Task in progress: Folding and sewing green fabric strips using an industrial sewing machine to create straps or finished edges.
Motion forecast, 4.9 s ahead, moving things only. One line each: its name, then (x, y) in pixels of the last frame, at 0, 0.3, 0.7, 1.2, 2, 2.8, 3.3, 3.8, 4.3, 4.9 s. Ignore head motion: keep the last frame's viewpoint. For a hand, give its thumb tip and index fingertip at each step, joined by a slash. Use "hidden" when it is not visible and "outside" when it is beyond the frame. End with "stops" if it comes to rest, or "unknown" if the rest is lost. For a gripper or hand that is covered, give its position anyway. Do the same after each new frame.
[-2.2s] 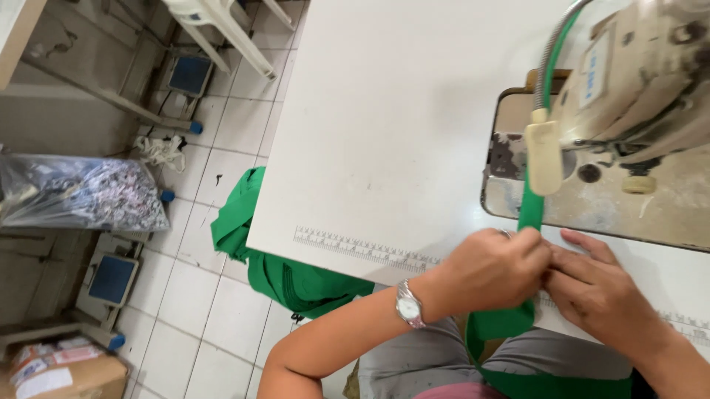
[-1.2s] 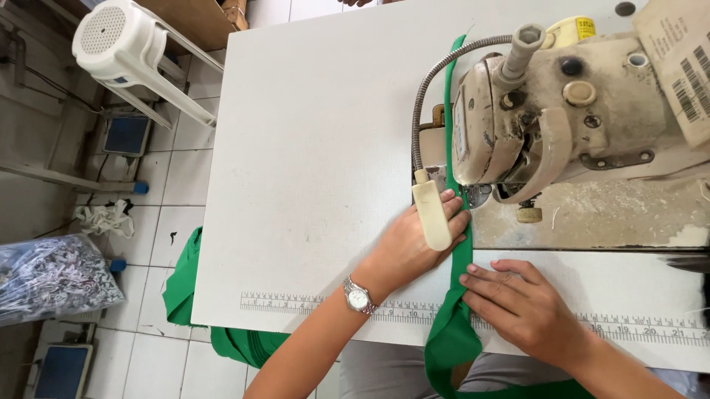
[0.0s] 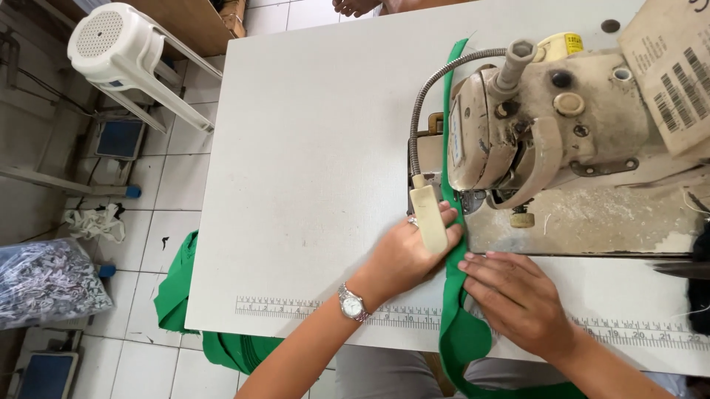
long green fabric strip: (455, 266) (457, 280) (452, 289) (448, 272) (450, 265) (450, 268) (452, 265) (452, 264) (455, 269) (456, 287)
left hand: (453, 235)/(459, 229) (467, 239)/(461, 244) (462, 248)/(464, 245) (458, 234)/(463, 229) (427, 228)/(425, 236) (438, 234)/(440, 239) (428, 201)/(461, 220) (438, 222)/(453, 234) (446, 284)/(440, 284) (440, 315)/(445, 331)
right hand: (471, 293)/(463, 283) (476, 297)/(466, 284) (473, 292)/(457, 285) (468, 266)/(458, 263) (465, 265)/(457, 261) (467, 268)/(457, 260) (466, 265)/(456, 259) (468, 265)/(458, 259) (474, 271)/(463, 262) (476, 345)/(469, 330)

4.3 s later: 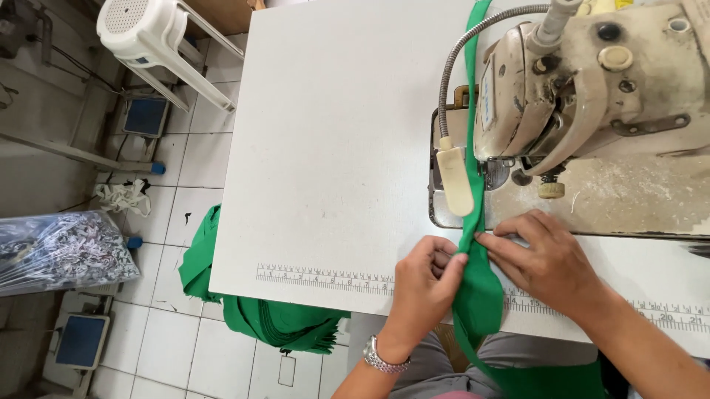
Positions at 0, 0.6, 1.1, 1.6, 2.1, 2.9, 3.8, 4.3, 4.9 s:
long green fabric strip: (473, 244) (473, 260) (473, 253) (474, 247) (475, 248) (478, 241) (478, 226) stops
left hand: (463, 258)/(456, 258) (455, 288)/(459, 304) (461, 296)/(454, 310) (478, 296)/(479, 293) (485, 299)/(477, 299) (446, 303)/(477, 274) (483, 267)/(484, 269) (482, 266)/(481, 267) (489, 266)/(484, 270)
right hand: (492, 247)/(481, 237) (490, 315)/(484, 300) (489, 322)/(472, 305) (483, 314)/(483, 313) (487, 316)/(482, 318) (494, 313)/(480, 304) (503, 221)/(488, 197) (492, 223)/(473, 212) (494, 202)/(475, 195)

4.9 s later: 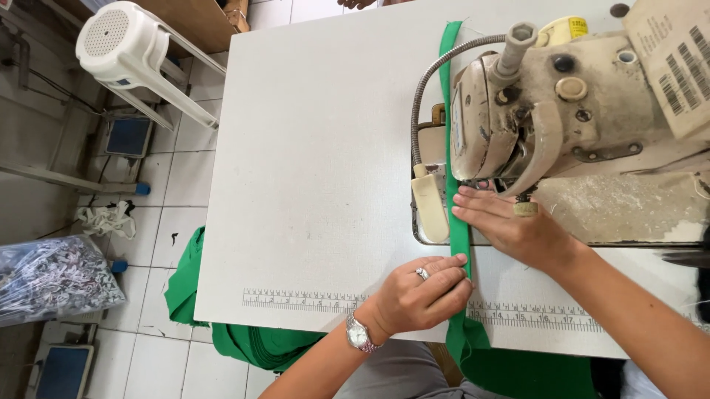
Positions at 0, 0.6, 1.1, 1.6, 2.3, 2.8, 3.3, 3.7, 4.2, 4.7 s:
long green fabric strip: (459, 243) (455, 241) (456, 245) (456, 219) (458, 230) (458, 227) (457, 222) (457, 219) (458, 216) (454, 200)
left hand: (469, 280)/(465, 284) (473, 289)/(461, 294) (470, 283)/(463, 296) (465, 268)/(456, 282) (460, 245)/(460, 253) (458, 251)/(462, 249) (456, 251)/(463, 243) (451, 244)/(464, 239) (461, 224)/(458, 202) (464, 208)/(454, 188)
right hand: (473, 214)/(454, 209) (480, 273)/(459, 257) (487, 268)/(462, 257) (487, 255)/(459, 238) (488, 238)/(458, 219) (490, 246)/(466, 237) (473, 233)/(464, 225) (464, 236)/(463, 239) (466, 241)/(466, 241) (467, 228)/(465, 233)

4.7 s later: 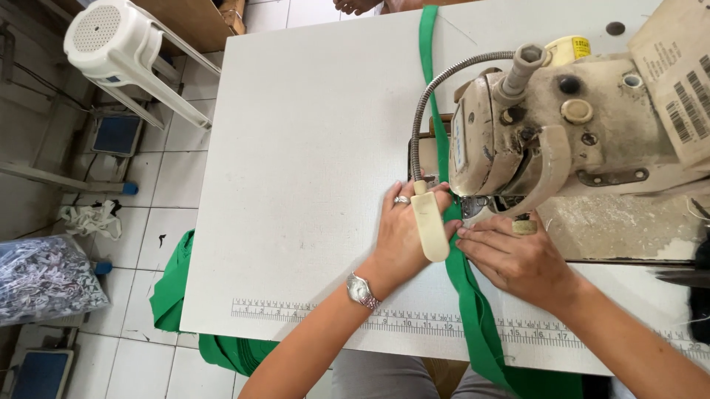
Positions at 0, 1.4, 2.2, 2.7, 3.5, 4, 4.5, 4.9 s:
long green fabric strip: (453, 217) (445, 171) (454, 240) (454, 249) (449, 252) (440, 276) (439, 281) (432, 290)
left hand: (461, 225)/(452, 204) (420, 88)/(424, 62) (454, 344)/(440, 345) outside/(446, 393) outside outside (390, 391)/(382, 377) (386, 395)/(384, 391)
right hand: (466, 247)/(463, 251) (473, 237)/(461, 228) (487, 325)/(497, 320) outside/(439, 392) outside outside/(438, 398) outside outside

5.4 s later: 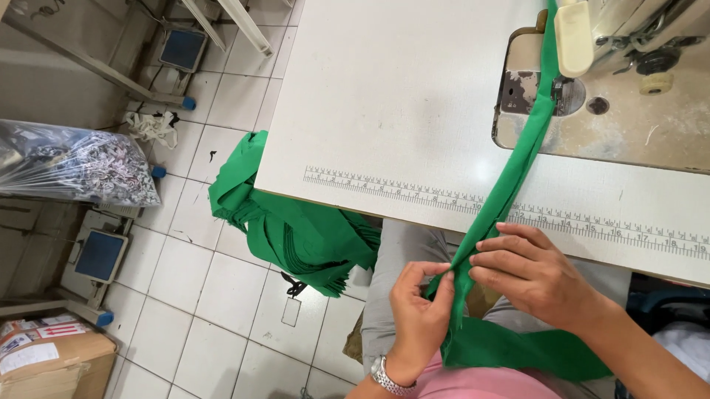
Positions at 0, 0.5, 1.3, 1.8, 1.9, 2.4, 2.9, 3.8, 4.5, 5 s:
long green fabric strip: (521, 157) (520, 160) (535, 134) (541, 141) (546, 139) (556, 132) (553, 126) (555, 134) (557, 134) (555, 125)
left hand: (447, 273)/(448, 270) (446, 284)/(453, 267) (465, 284)/(462, 276) (479, 289)/(475, 282) (487, 292)/(484, 285) (513, 295)/(506, 287) (523, 295)/(510, 288) (550, 150)/(557, 105) (546, 142)/(559, 117) (528, 150)/(561, 153)
right hand: (484, 278)/(474, 272) (463, 255)/(466, 265) (516, 192)/(515, 185) (532, 175)/(519, 175) (536, 181)/(524, 178) (544, 219)/(533, 207) (550, 245)/(528, 224) (537, 288)/(523, 274) (540, 297)/(526, 274) (535, 305)/(520, 267)

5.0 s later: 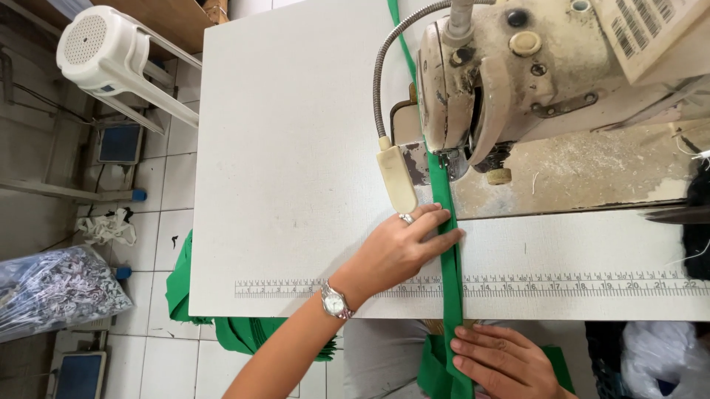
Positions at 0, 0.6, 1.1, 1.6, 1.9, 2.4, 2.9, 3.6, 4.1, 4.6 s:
long green fabric strip: (445, 205) (440, 183) (441, 183) (440, 187) (441, 188) (441, 188) (440, 181) (441, 185) (438, 173) (436, 171)
left hand: (430, 229)/(458, 230) (424, 229)/(431, 246) (433, 235)/(449, 244) (438, 247)/(437, 262) (442, 253)/(455, 266) (451, 252)/(449, 264) (449, 263)/(454, 225) (457, 265)/(447, 225) (453, 258)/(454, 209) (451, 231)/(442, 215)
right hand: outside/(451, 356) (472, 398)/(450, 359) (473, 391)/(452, 361) (467, 386)/(451, 360) (466, 377)/(452, 358) (464, 387)/(449, 358) (470, 392)/(450, 357) (466, 393)/(447, 354) (462, 371)/(442, 342) (453, 357)/(439, 337)

